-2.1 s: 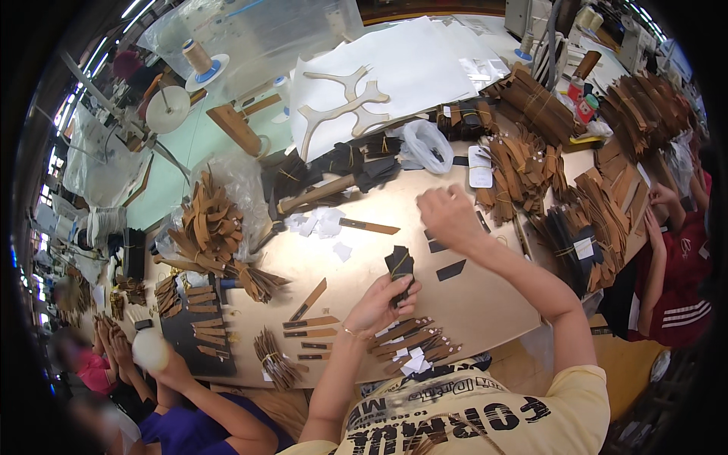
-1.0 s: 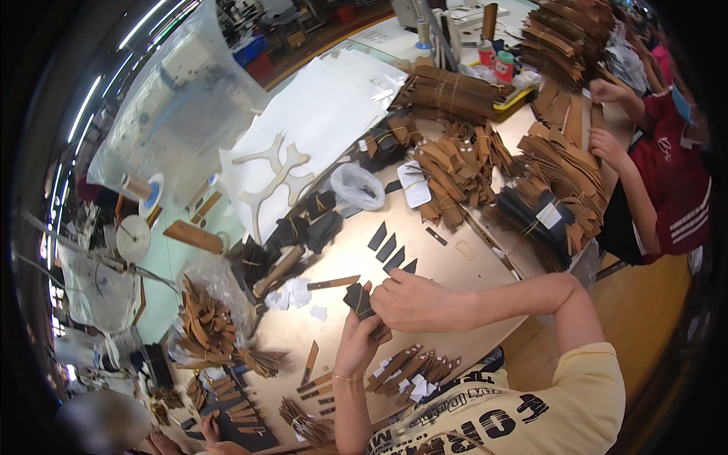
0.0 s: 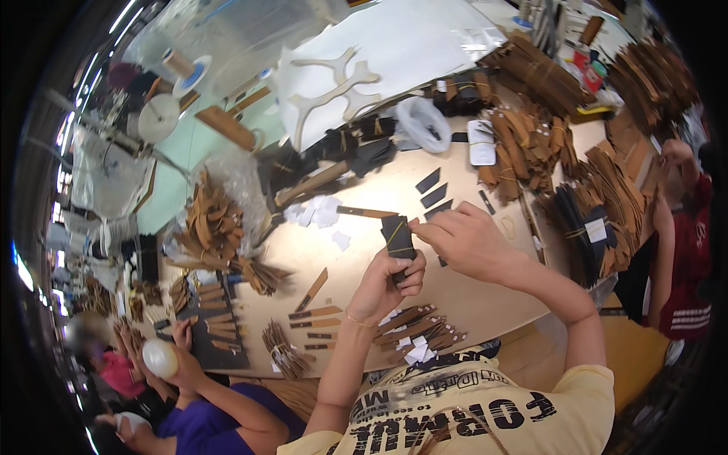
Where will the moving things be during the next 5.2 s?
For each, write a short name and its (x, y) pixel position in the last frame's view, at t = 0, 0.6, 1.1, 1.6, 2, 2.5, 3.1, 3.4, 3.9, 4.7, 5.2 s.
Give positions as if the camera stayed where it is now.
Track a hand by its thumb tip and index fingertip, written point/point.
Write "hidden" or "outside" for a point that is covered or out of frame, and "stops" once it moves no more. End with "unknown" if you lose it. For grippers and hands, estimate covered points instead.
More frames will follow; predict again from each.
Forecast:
thick stack of black pieces: (398, 242) (408, 252) (393, 273) (386, 261) (382, 239) (387, 177) (395, 166) (398, 164) (402, 159) (388, 172) (388, 172)
yellow rubber band: (398, 241) (410, 251) hidden hidden hidden hidden hidden hidden hidden hidden hidden
thin stack of black pieces: hidden hidden hidden hidden hidden hidden hidden hidden hidden (491, 275) (473, 270)
left hand: (405, 259)/(417, 225) (427, 271)/(424, 233) (408, 286)/(417, 259) (394, 263)/(383, 231) (393, 241)/(382, 212) (377, 196)/(363, 174) (384, 178)/(380, 166) (384, 170)/(380, 168) (378, 174)/(378, 172) (471, 291)/(476, 266) (467, 284)/(466, 262)
right hand: (432, 243)/(424, 233) (428, 249)/(419, 233) (541, 186)/(546, 183) (418, 273)/(410, 250) (402, 252)/(394, 235) (392, 175)/(399, 171) (402, 175)/(401, 153) (403, 174)/(404, 150) (402, 170)/(410, 151) (516, 248)/(517, 238) (486, 271)/(492, 264)

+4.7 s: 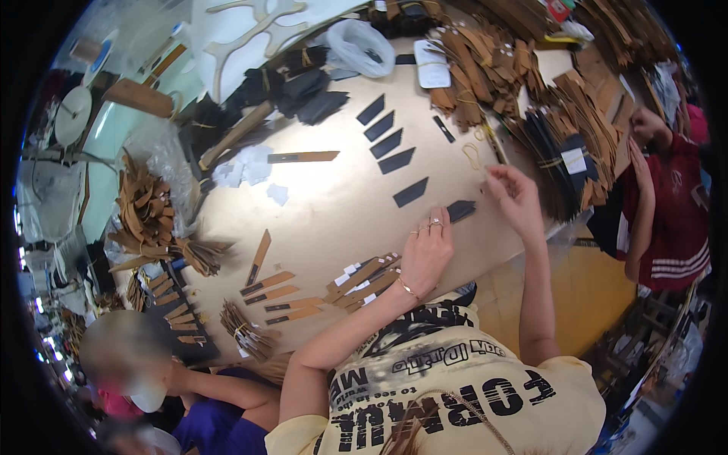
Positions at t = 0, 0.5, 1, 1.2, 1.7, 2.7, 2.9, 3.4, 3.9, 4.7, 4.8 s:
thin stack of black pieces: (457, 212) (437, 208) (436, 212) (437, 212) (433, 233) (432, 229) (431, 228) (378, 205) (427, 223) (408, 178) (407, 172)
left hand: (436, 232)/(439, 203) (431, 224)/(426, 199) (428, 221)/(423, 203) (429, 223)/(425, 207) (430, 228)/(426, 225) (428, 224)/(445, 214) (422, 218)/(441, 214) (371, 199)/(385, 187) (422, 216)/(441, 208) (401, 168)/(415, 164) (398, 163)/(413, 159)
right hand: (482, 180)/(482, 169) (451, 208)/(456, 199) (476, 235)/(477, 228) (474, 228)/(481, 216) (450, 240)/(456, 233) (444, 230)/(454, 217) (447, 229)/(455, 222) (454, 208)/(457, 199) (434, 224)/(441, 208) (449, 199)/(453, 189) (445, 195)/(448, 184)

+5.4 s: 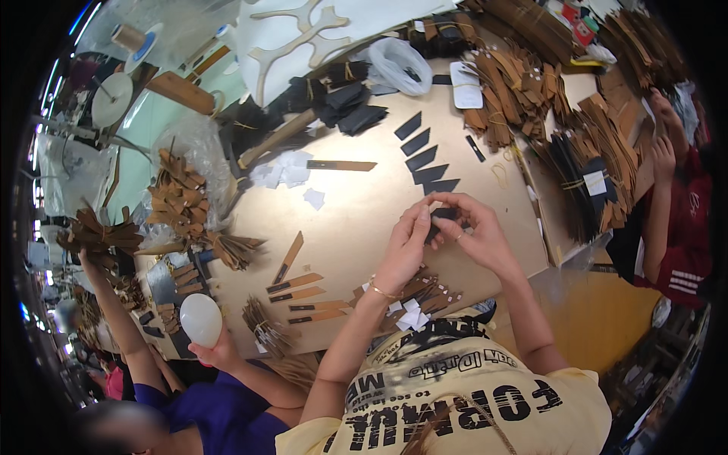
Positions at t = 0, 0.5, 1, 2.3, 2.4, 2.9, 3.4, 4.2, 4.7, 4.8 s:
thin stack of black pieces: (440, 220) (367, 138) stops
brown leather strip: (342, 165) (342, 165) (333, 165) (455, 214) (454, 214) (454, 213) (454, 213) (462, 210) stops
left hand: (423, 208)/(433, 195) (326, 251)/(316, 234) (329, 259)/(321, 244) (432, 222)/(426, 209) (431, 222)/(424, 209) (432, 222)/(425, 209) (432, 221)/(424, 209) (440, 236)/(444, 217) stops
right hand: (438, 224)/(435, 202) (372, 132)/(371, 122) (357, 170)/(344, 158) (472, 217)/(478, 193) (472, 217)/(480, 192) (472, 216)/(482, 193) (472, 214)/(484, 192) (476, 211)/(489, 190) stops

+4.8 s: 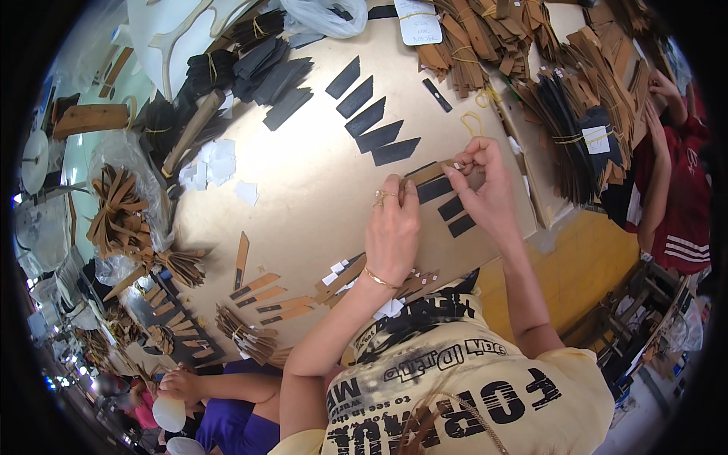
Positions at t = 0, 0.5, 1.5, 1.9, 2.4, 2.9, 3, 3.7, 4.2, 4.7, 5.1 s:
black angled piece: (424, 168) (424, 168) (368, 199) (361, 202) (370, 196) (366, 194) (367, 194) (365, 194) (370, 191) hidden hidden
brown leather strip: (428, 174) (428, 174) (368, 192) (371, 195) (381, 188) (380, 185) (380, 185) (379, 185) (380, 183) (365, 186) (365, 188)
small white paper slip: (246, 192) (246, 192) (246, 192) (246, 192) (246, 192) (246, 192) (246, 191) (246, 190) (351, 193) stops
left hand: (406, 205)/(409, 180) (406, 203)/(407, 182) (343, 218)/(341, 197) (349, 212)/(336, 193) (361, 207)/(356, 202) (342, 202)/(331, 196) (299, 197)/(286, 189) (257, 202)/(252, 196) (361, 212)/(359, 200) (358, 213)/(359, 207) (346, 226)/(341, 211)
right hand: (449, 169)/(464, 151) (450, 167)/(467, 150) (404, 200)/(386, 178) (370, 201)/(364, 185) (380, 191)/(375, 170) (384, 184)/(389, 160) (384, 183)/(387, 159) (383, 182)/(385, 153) (383, 181)/(387, 152) (369, 199)/(363, 173) (372, 222)/(357, 200)

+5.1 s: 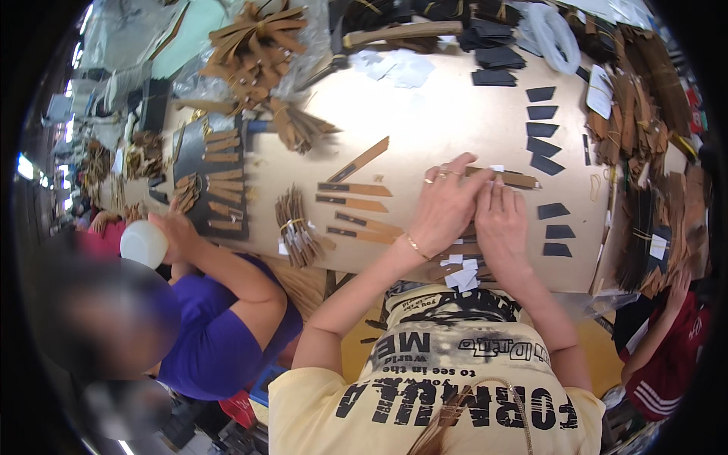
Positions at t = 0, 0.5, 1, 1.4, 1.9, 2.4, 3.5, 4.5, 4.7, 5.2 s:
black angled piece: hidden hidden hidden hidden hidden (544, 200) hidden (529, 172) stops
brown leather strip: (504, 176) (499, 171) (455, 226) (472, 227) stops
brown leather strip: (355, 189) (355, 189) (355, 189) (361, 204) (535, 204) (532, 197) (547, 177) (540, 163) stops
small white paper slip: (497, 169) (494, 179) (452, 221) stops
left hand: (470, 195)/(477, 180) (435, 182)/(451, 159) (346, 194)/(344, 180) (348, 193)/(351, 185) (503, 202)/(504, 199) (508, 196)/(508, 196) (524, 176)/(530, 165) (511, 160)/(505, 155) stops
right hand: (489, 206)/(491, 181) (517, 190)/(522, 182) (475, 226)/(479, 213) (537, 217)/(542, 207) (561, 218)/(572, 210) (536, 198)/(544, 202) (550, 188)/(554, 172) (548, 179)/(551, 174) stops

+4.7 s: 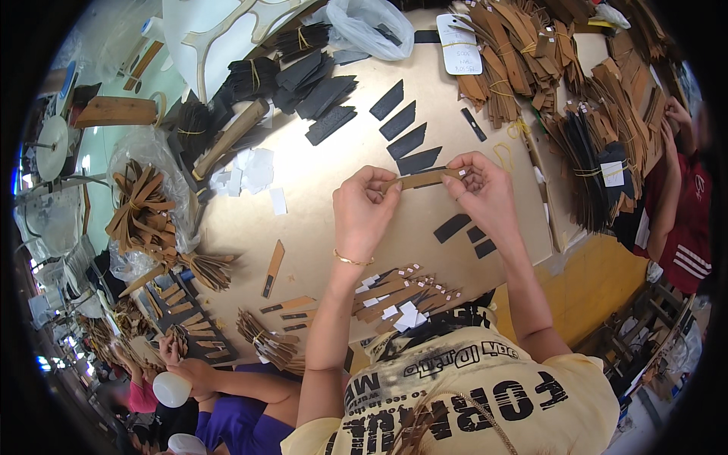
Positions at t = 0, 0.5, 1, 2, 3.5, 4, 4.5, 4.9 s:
black angled piece: (424, 184) (425, 183) (424, 195) (435, 182) hidden hidden (442, 180) (439, 178)
brown leather strip: (424, 179) (425, 178) (424, 190) (437, 188) (436, 179) (437, 175) (449, 170) (448, 171)
left hand: (397, 185)/(391, 182) (395, 182)/(390, 179) (398, 202)/(393, 197) (410, 222)/(416, 196) (405, 202)/(403, 186) (412, 186)/(405, 168) (427, 187)/(420, 184) (425, 186)/(419, 184)
right hand: (447, 178)/(449, 171) (446, 180)/(449, 170) (447, 187)/(450, 177) (456, 189)/(467, 170) (424, 222)/(420, 187) (430, 189)/(429, 174) (449, 181)/(450, 142) (453, 174)/(463, 139)

